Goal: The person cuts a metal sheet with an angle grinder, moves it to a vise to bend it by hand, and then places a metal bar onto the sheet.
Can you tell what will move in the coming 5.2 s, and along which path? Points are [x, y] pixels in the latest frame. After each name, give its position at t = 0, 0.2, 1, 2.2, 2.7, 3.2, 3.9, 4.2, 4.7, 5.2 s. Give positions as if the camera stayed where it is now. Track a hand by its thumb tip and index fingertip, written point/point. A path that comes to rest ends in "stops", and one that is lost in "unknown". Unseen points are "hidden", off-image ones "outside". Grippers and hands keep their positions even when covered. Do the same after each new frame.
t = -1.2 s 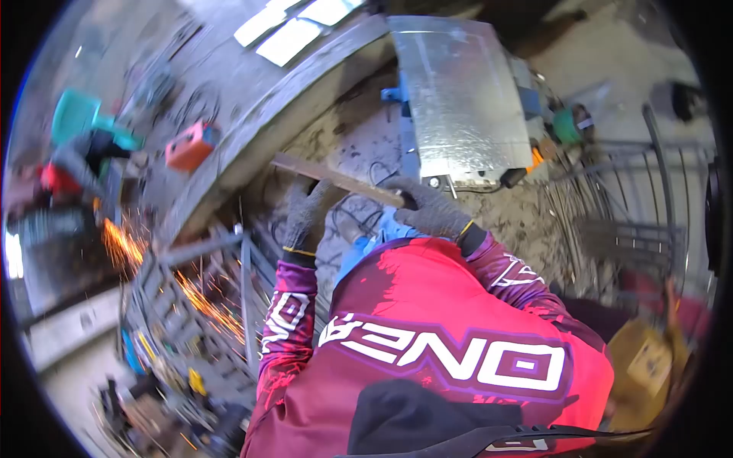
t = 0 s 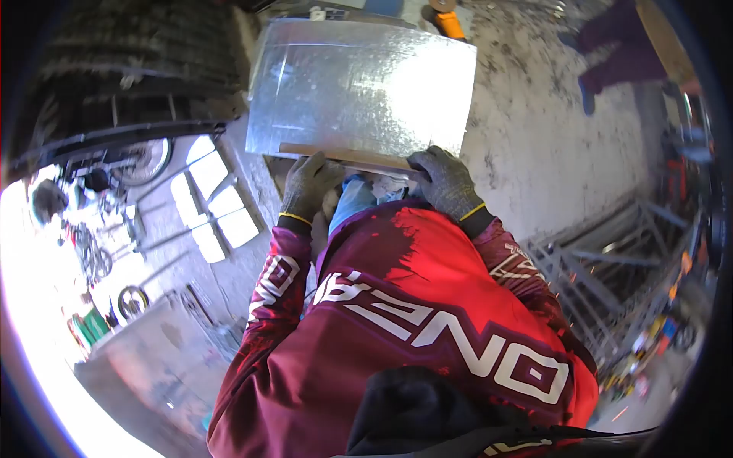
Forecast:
rusty brown metal bar: [349, 157] [340, 144] stops
left hand: [340, 174]/[328, 169] [327, 168]/[320, 161] [275, 147]/[272, 125] [279, 139]/[275, 129] [278, 139]/[274, 128] [279, 139]/[274, 130] [278, 140]/[273, 129] [272, 140]/[271, 125] [284, 141]/[285, 126] [285, 139]/[287, 130]
right hand: [420, 172]/[416, 162] [406, 167]/[404, 160] [427, 177]/[433, 167] [420, 167]/[425, 164] [423, 165]/[426, 162] [421, 164]/[425, 162] [423, 166]/[426, 162] [426, 170]/[428, 165] [425, 173]/[430, 166] [416, 165]/[420, 157]

